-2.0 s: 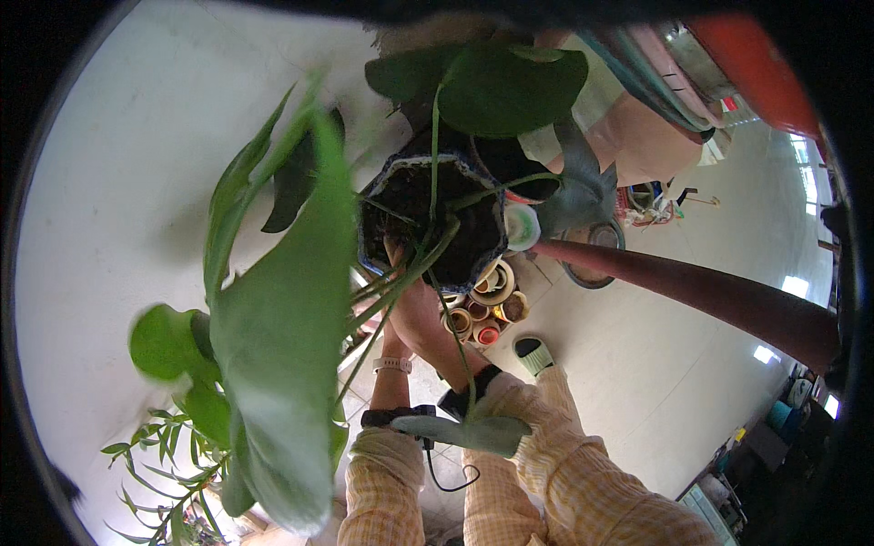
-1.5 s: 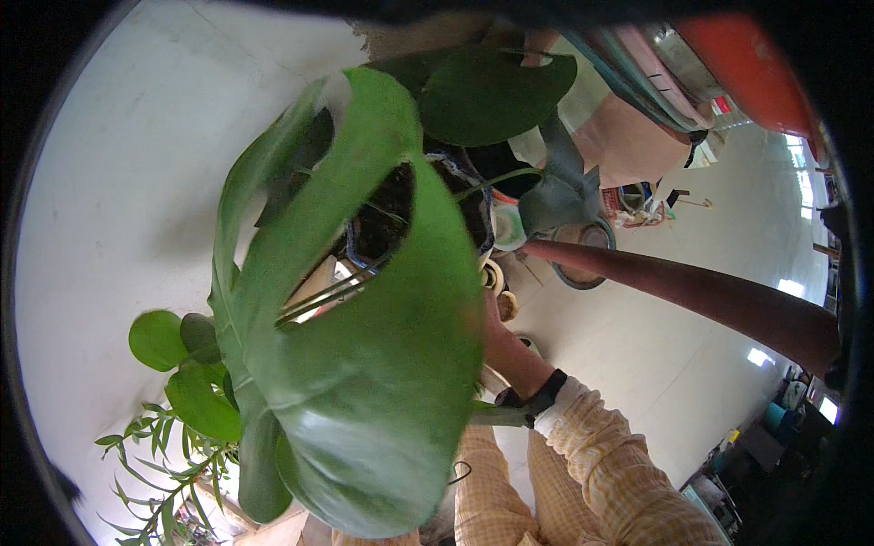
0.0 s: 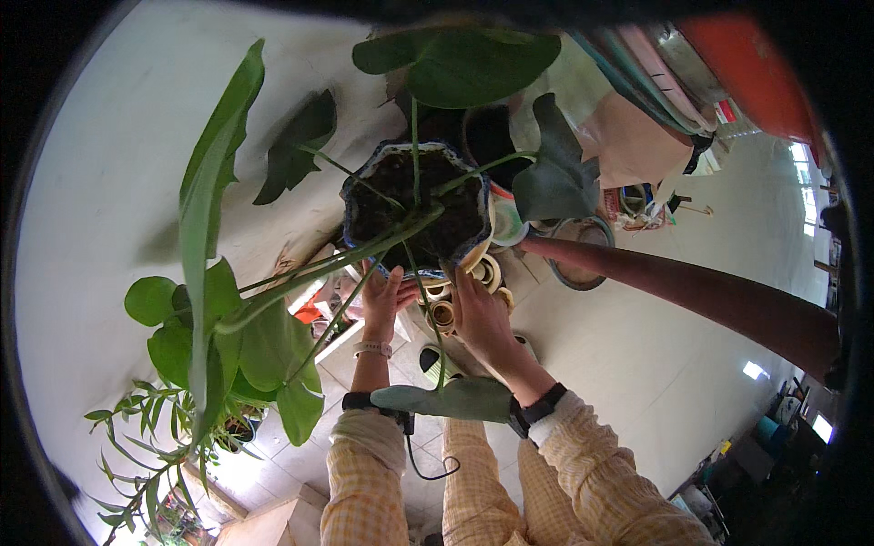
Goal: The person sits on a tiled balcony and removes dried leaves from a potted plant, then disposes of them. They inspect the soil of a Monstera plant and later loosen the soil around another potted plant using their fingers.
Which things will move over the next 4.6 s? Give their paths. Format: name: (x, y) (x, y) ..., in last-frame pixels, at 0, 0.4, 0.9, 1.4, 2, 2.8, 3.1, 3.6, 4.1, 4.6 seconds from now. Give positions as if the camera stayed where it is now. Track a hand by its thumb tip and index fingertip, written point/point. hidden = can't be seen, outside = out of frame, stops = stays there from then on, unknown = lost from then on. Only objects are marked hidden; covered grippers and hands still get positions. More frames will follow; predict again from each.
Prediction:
small wooden-handled garden tool: (448, 270) (429, 268) (471, 229) (444, 255) (445, 248) (465, 255) (454, 265) (459, 266) hidden hidden
left hand: (396, 269)/(368, 259) (401, 267)/(373, 257) (400, 267)/(368, 257) (398, 267)/(366, 259) (391, 267)/(364, 258) (392, 265)/(365, 259) (399, 288)/(379, 283) (440, 469)/(430, 456) outside unknown
right hand: (456, 295)/(460, 268) (442, 298)/(441, 268) (488, 252)/(489, 225) (462, 280)/(459, 254) (456, 270)/(459, 245) (478, 276)/(479, 250) (468, 284)/(467, 259) (527, 366)/(525, 345) unknown

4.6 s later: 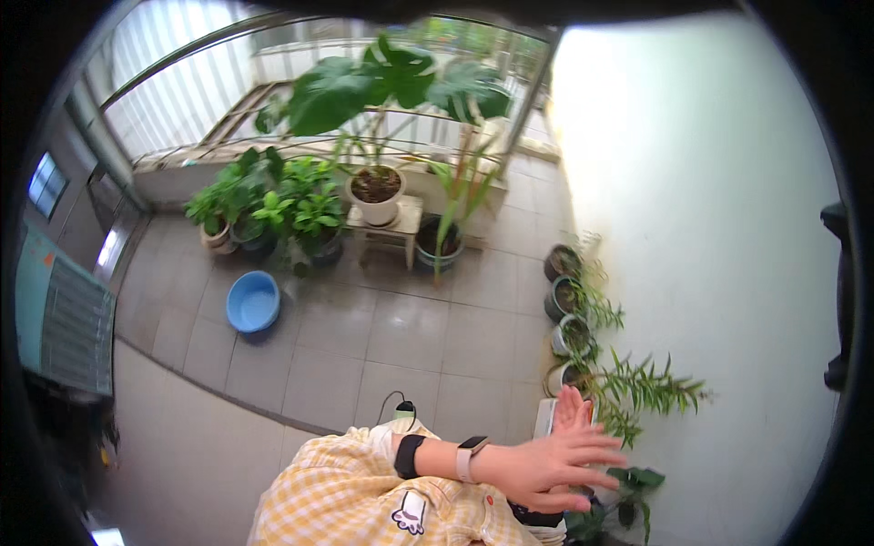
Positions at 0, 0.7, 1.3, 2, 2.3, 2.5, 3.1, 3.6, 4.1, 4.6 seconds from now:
small wooden-handled garden tool: hidden hidden hidden hidden hidden hidden hidden (516, 476) (262, 308) (235, 273)
left hand: (580, 498)/(610, 483) (382, 344)/(416, 338) (289, 375)/(303, 394) (464, 341)/(446, 372) (529, 431)/(503, 457) (524, 483)/(497, 504) (476, 519)/(468, 533) (320, 486)/(314, 473) (181, 372)/(180, 366) (183, 296)/(184, 291)
right hand: (594, 403)/(572, 383) (376, 346)/(369, 306) (436, 288)/(430, 276) (528, 523)/(521, 529) outside (543, 535)/(538, 539) (539, 520)/(544, 520) (509, 475)/(500, 477) (249, 316)/(248, 324) (222, 272)/(222, 281)

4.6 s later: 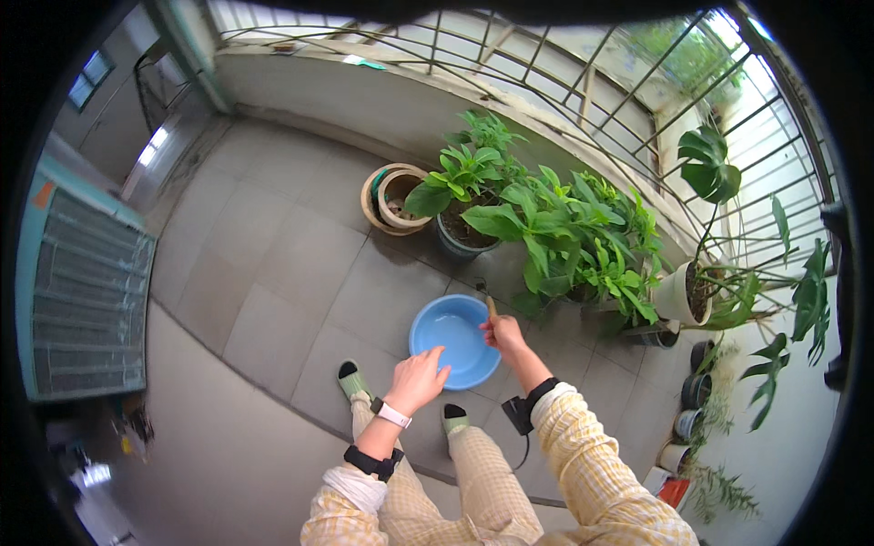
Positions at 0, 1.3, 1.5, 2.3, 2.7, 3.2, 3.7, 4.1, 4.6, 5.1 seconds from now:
small wooden-handled garden tool: (490, 306) (470, 240) (471, 238) (474, 236) (476, 236) (500, 228) (489, 235) (500, 228) (513, 220) (508, 221)
left hand: (446, 369)/(440, 350) (453, 234)/(438, 218) stops
right hand: (491, 312)/(484, 324) (476, 249)/(475, 245) (477, 242)/(477, 240) (456, 234)/(457, 232) (484, 241)/(486, 239) (497, 247)/(498, 247) (494, 241)/(498, 242) (490, 248)/(492, 248) (505, 234)/(507, 232) (503, 230)/(507, 233)

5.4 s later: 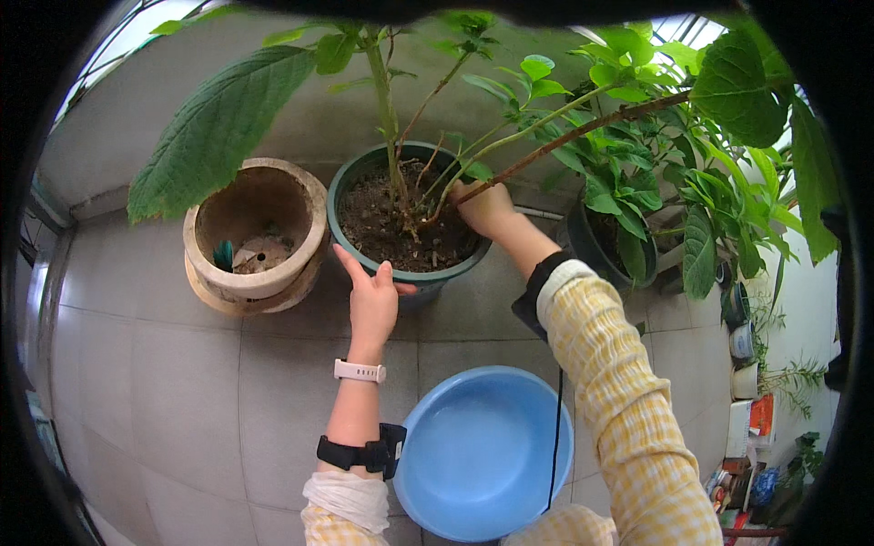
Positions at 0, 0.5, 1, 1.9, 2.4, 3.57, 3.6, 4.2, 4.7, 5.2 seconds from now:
small wooden-handled garden tool: (470, 195) (461, 199) hidden hidden hidden hidden hidden (406, 239) hidden hidden
right hand: (462, 192)/(460, 190) (477, 191)/(469, 182) (470, 209)/(470, 209) (482, 224)/(485, 226) (485, 244)/(485, 240) (474, 246)/(486, 245) (469, 256)/(482, 254) (422, 242)/(427, 242) (375, 233)/(382, 232) (360, 235)/(376, 198)

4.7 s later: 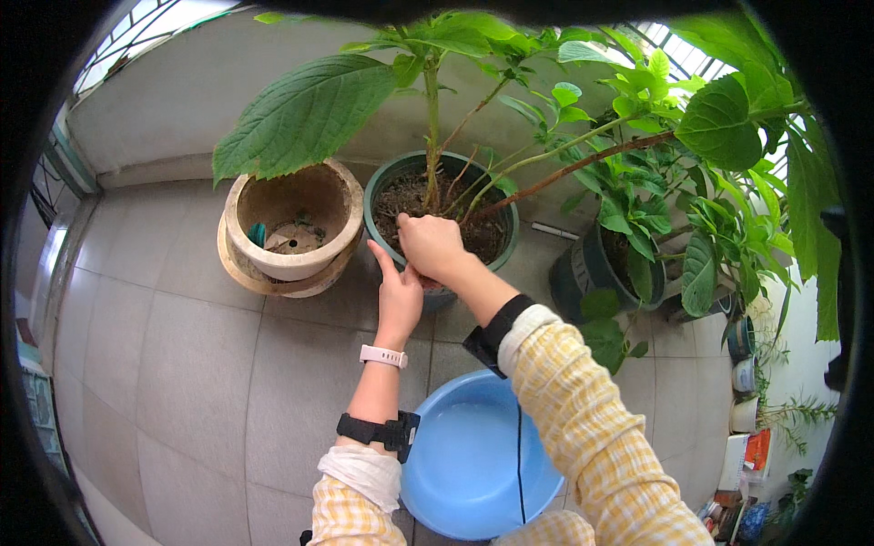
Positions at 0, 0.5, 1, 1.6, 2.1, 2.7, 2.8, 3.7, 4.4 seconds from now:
right hand: (404, 233)/(411, 233) (390, 233)/(408, 201) (392, 251)/(404, 243) (392, 222)/(396, 216) (424, 243)/(429, 230) (409, 240)/(414, 235) (414, 249)/(417, 247) (481, 215)/(480, 213) (487, 253)/(484, 250)

